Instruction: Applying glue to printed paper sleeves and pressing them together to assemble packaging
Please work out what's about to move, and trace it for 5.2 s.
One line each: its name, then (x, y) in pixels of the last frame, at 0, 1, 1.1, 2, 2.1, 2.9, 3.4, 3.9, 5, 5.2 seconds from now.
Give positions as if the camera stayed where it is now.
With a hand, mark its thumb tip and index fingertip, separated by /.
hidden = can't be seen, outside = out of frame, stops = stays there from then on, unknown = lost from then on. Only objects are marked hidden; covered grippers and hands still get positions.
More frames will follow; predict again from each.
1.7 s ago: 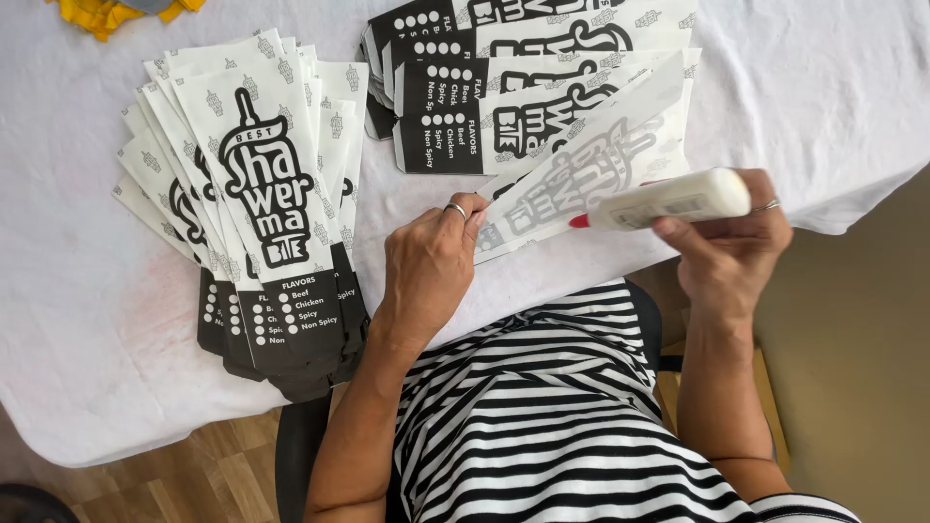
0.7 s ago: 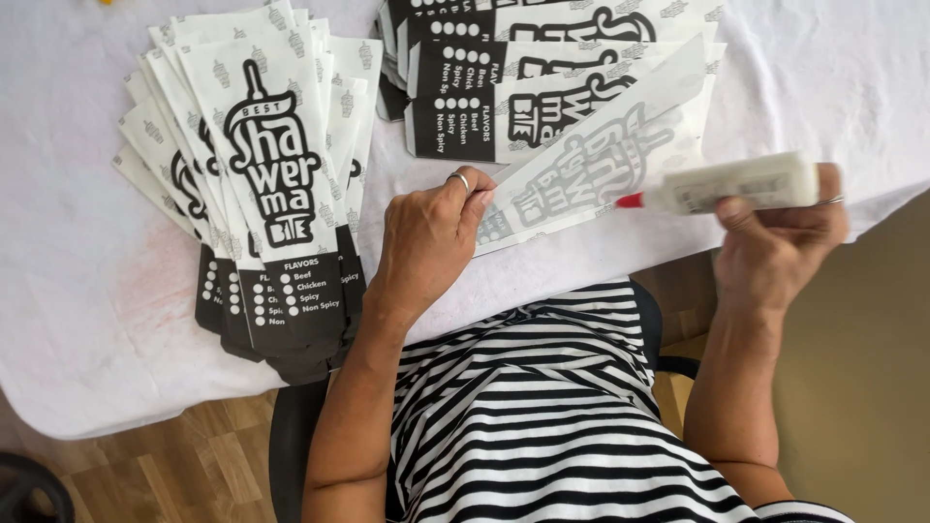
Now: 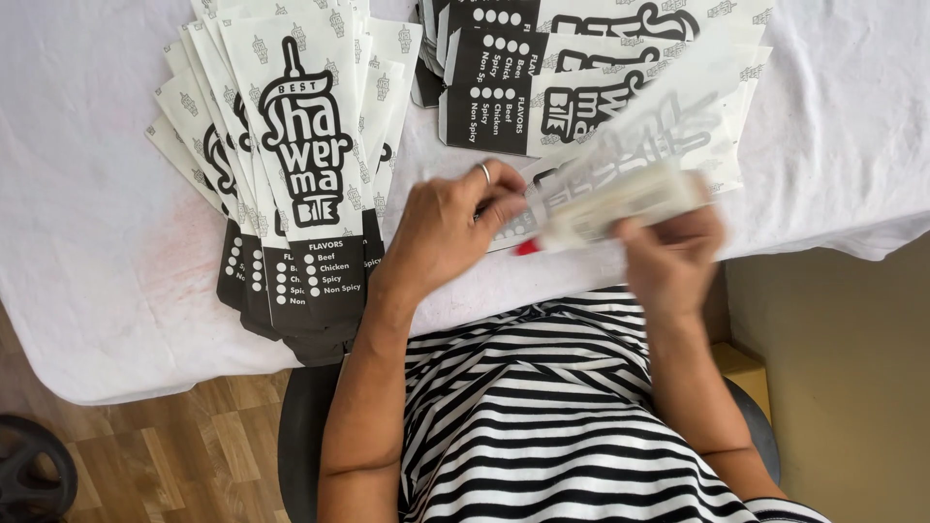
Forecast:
white glue bottle with red tip: (618, 208) (863, 150) (863, 150) (863, 150) (863, 150) (781, 212) (717, 200) (859, 196) (843, 157) (862, 158)
printed shawarma paper sleeve: (625, 153) (603, 172) (597, 174) (304, 156) (322, 165) stops
printed shawarma paper sleeve: (567, 99) (567, 99) (567, 99) (567, 99) (567, 99) (590, 171) (616, 162) (613, 158) (593, 170) (587, 170)
left hand: (525, 206)/(521, 191) (507, 273)/(524, 233) (517, 271)/(521, 234) (280, 202)/(249, 182) (327, 181)/(321, 169) (515, 213)/(507, 217) (503, 180)/(490, 191) (503, 175)/(494, 183) (521, 231)/(519, 215) (524, 223)/(504, 244)
right hand: (618, 217)/(647, 201) (694, 222)/(750, 149) (683, 220)/(750, 148) (718, 191)/(734, 159) (830, 162)/(869, 134) (769, 242)/(847, 189) (705, 218)/(748, 204) (839, 205)/(908, 207) (866, 155)/(864, 206) (876, 161)/outside

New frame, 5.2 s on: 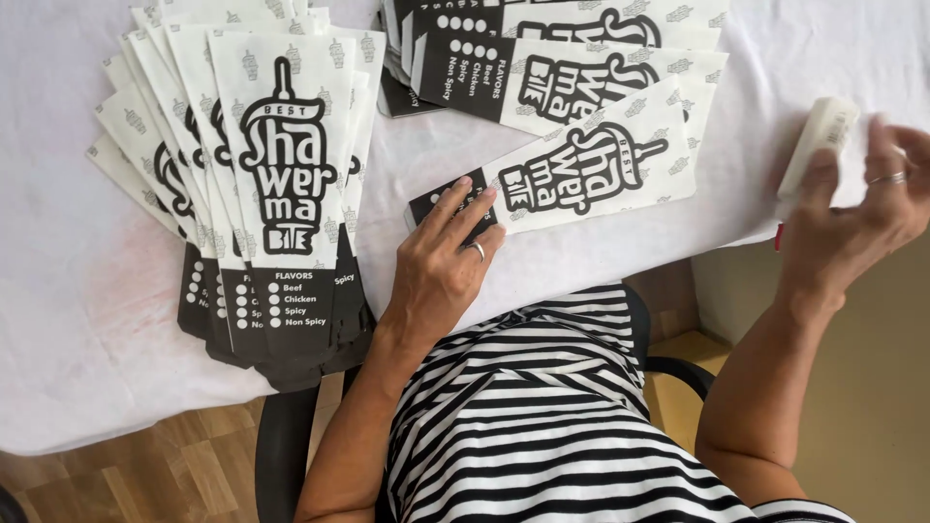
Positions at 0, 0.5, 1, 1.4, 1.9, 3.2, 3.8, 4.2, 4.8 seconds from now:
white glue bottle with red tip: (817, 153) (813, 157) (813, 157) (813, 157) (813, 157) (813, 157) (813, 157) (804, 163) (747, 219)
printed shawarma paper sleeve: (559, 174) (563, 177) (562, 177) (561, 177) (569, 176) (561, 179) (260, 166) (263, 188) (263, 188)
printed shawarma paper sleeve: (564, 81) (564, 81) (564, 81) (564, 81) (564, 81) (586, 76) (548, 200) (551, 205) (558, 191)
left hand: (500, 230)/(482, 252) (505, 231)/(489, 248) (503, 234)/(501, 232) (513, 257)/(500, 234) (529, 200)/(530, 148) (572, 303)/(526, 193) (253, 229)/(215, 235) (457, 240)/(447, 221) (497, 225)/(502, 219)
right hand: (828, 154)/(879, 116) (669, 196)/(665, 200) (671, 187)/(665, 198) (641, 240)/(630, 200) (584, 212)/(589, 146) (641, 170)/(683, 55) (606, 208)/(607, 168) (786, 152)/(870, 140) (754, 241)/(812, 213)

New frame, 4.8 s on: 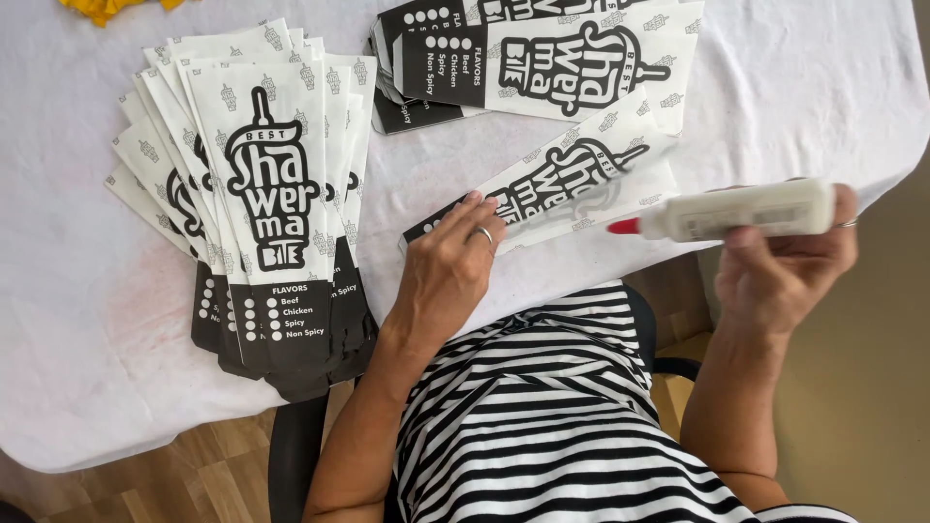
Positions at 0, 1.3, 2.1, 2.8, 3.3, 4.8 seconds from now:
white glue bottle with red tip: (734, 212) (614, 213) (794, 158) (784, 158) stops
printed shawarma paper sleeve: (549, 196) (564, 179) (549, 193) stops
left hand: (494, 232)/(499, 226) (482, 187)/(474, 206) (520, 250)/(501, 204) (524, 240)/(506, 192) (518, 235)/(497, 188) (548, 254)/(516, 176)
right hand: (745, 234)/(799, 203) (618, 231)/(660, 199) (805, 139)/(830, 122) (598, 222)/(586, 197) (599, 220)/(586, 193) (598, 173)/(607, 96)

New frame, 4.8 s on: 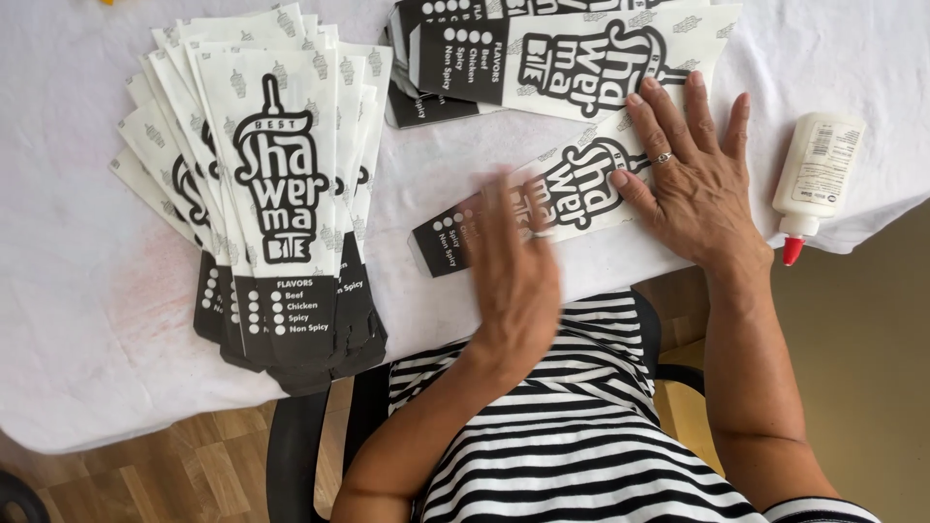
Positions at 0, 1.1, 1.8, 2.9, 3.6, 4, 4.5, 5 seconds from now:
white glue bottle with red tip: (817, 171) (817, 171) (817, 171) (826, 182) (738, 210) (798, 205) (583, 229) (650, 201)
printed shawarma paper sleeve: (567, 192) (556, 196) (545, 263) (268, 186) stops
printed shawarma paper sleeve: (567, 67) (567, 67) (586, 50) (549, 197) (570, 197) (573, 195) (567, 185) (551, 189)
left hand: (560, 254)/(533, 174) (551, 249)/(517, 183) (537, 306)/(526, 274) (506, 258)/(499, 236) (477, 209)/(469, 214) (480, 207)/(472, 212) (470, 194)/(471, 206) (498, 238)/(499, 224)
right hand: (618, 175)/(633, 95) (584, 245)/(590, 136) (661, 145)/(656, 82) (824, 187)/(840, 202) (730, 225)/(785, 224) (794, 217)/(855, 224) (578, 244)/(622, 216) (661, 202)/(681, 179)

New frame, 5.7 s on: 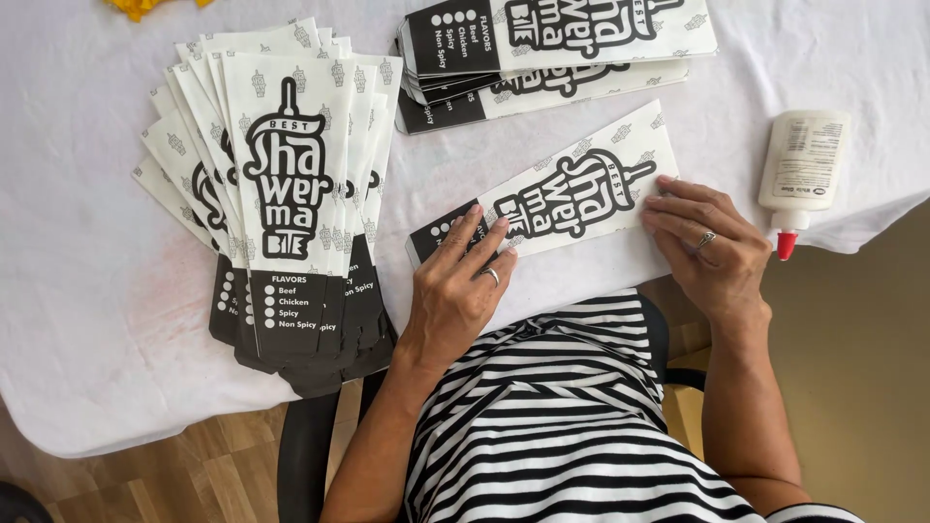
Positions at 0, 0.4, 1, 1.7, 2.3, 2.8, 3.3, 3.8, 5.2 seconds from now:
white glue bottle with red tip: (801, 169) (801, 169) (801, 169) (801, 169) (801, 169) (793, 176) (656, 185) (819, 160) (826, 80)
printed shawarma paper sleeve: (552, 200) (551, 199) (537, 204) (524, 220) (253, 161) stops
printed shawarma paper sleeve: (559, 29) (559, 29) (559, 29) (546, 26) (557, 169) (561, 170) (572, 154) (576, 164) (561, 164)
left hand: (512, 254)/(507, 260) (531, 276)/(542, 239) (559, 296)/(503, 210) (459, 278)/(463, 247) (496, 230)/(488, 196) (500, 223)/(506, 195) (481, 173)/(478, 184) (479, 174)/(472, 183) (511, 222)/(511, 220)
right hand: (645, 217)/(645, 216) (615, 235)/(613, 191) (577, 224)/(578, 176) (611, 67)/outside (583, 202)/(581, 134) (775, 169)/(796, 161) (648, 206)/(689, 168) (813, 170)/(873, 177) (722, 136)/(733, 128)

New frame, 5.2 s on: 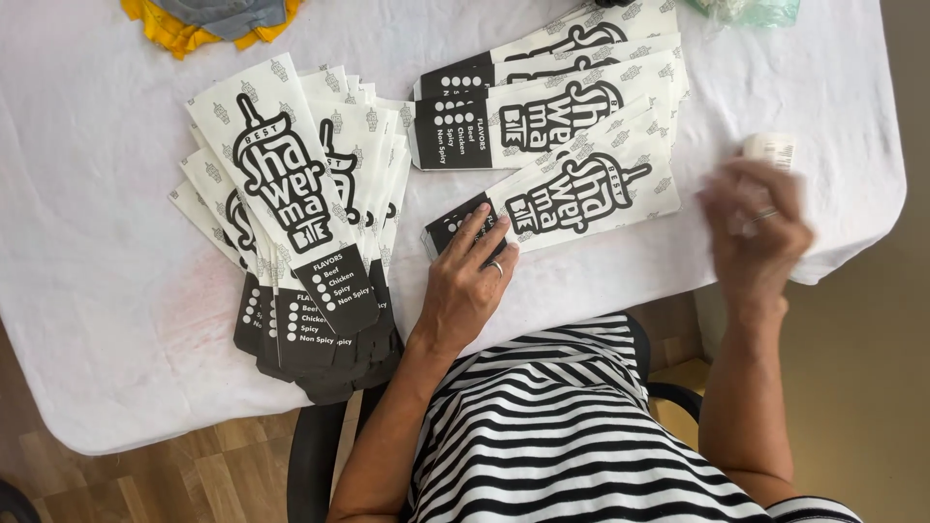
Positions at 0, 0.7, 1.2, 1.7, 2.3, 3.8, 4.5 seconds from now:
white glue bottle with red tip: (767, 157) (767, 157) (767, 157) (767, 157) (767, 157) (787, 195) (637, 239)
printed shawarma paper sleeve: (559, 199) (557, 205) (555, 204) (553, 206) (565, 233) (293, 221) (293, 221)
printed shawarma paper sleeve: hidden hidden hidden hidden (526, 193) (548, 209) (578, 203)
left hand: (513, 250)/(513, 248) (534, 270)/(543, 238) (539, 258)/(533, 243) (477, 263)/(464, 219) (551, 320)/(562, 279) (514, 264)/(510, 234) (499, 234)/(499, 234)
right hand: (700, 183)/(709, 177) (622, 221)/(620, 221) (632, 194)/(634, 207) (589, 224)/(628, 132) (638, 199)/(622, 143) (777, 210)/(797, 198) (623, 262)/(659, 229)

